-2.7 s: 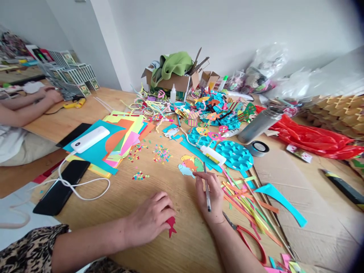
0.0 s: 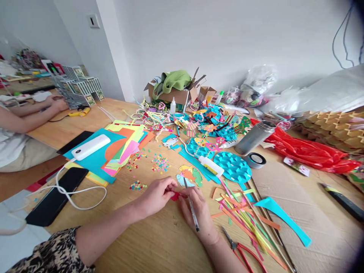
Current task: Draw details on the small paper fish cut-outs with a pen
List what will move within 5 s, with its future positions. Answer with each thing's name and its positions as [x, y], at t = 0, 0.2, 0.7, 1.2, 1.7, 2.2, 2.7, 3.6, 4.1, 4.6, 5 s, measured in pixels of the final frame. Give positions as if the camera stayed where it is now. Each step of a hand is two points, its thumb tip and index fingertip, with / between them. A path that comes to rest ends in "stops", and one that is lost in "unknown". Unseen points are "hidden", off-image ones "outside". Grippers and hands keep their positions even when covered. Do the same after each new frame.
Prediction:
red paper fish cut-out: [175, 196] [177, 193] [177, 195] [179, 193] stops
translucent pen with black tip: [191, 206] [193, 202] [192, 201] [190, 205] [192, 203] [210, 200] [208, 194] [203, 190] [200, 192] stops
left hand: [171, 193]/[177, 190] [172, 191]/[180, 186] [170, 191]/[182, 189] [178, 212]/[182, 197] [181, 212]/[185, 197] [181, 214]/[185, 197] [180, 215]/[186, 199] [178, 213]/[184, 199] stops
right hand: [184, 196]/[179, 197] [186, 194]/[182, 192] [189, 193]/[182, 192] [188, 197]/[181, 195] [190, 194]/[185, 194] [201, 191]/[195, 181] [196, 186]/[193, 195] [190, 185]/[193, 192] [187, 185]/[191, 193] stops

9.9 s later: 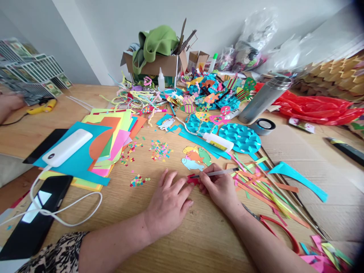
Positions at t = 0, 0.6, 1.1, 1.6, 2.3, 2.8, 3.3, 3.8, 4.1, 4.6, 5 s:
translucent pen with black tip: [214, 174] [214, 174] [214, 174] [214, 174] [214, 174] [214, 175] [213, 175] [213, 175] [213, 175] [213, 176] [222, 173]

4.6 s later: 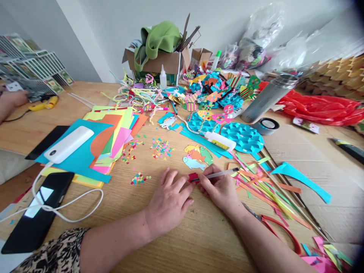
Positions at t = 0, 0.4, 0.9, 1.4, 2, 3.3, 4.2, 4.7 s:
translucent pen with black tip: [215, 175] [224, 172] [220, 172] [217, 172] stops
right hand: [197, 175]/[203, 180] [205, 168]/[210, 175] [203, 167]/[208, 174] [200, 168]/[204, 175] stops

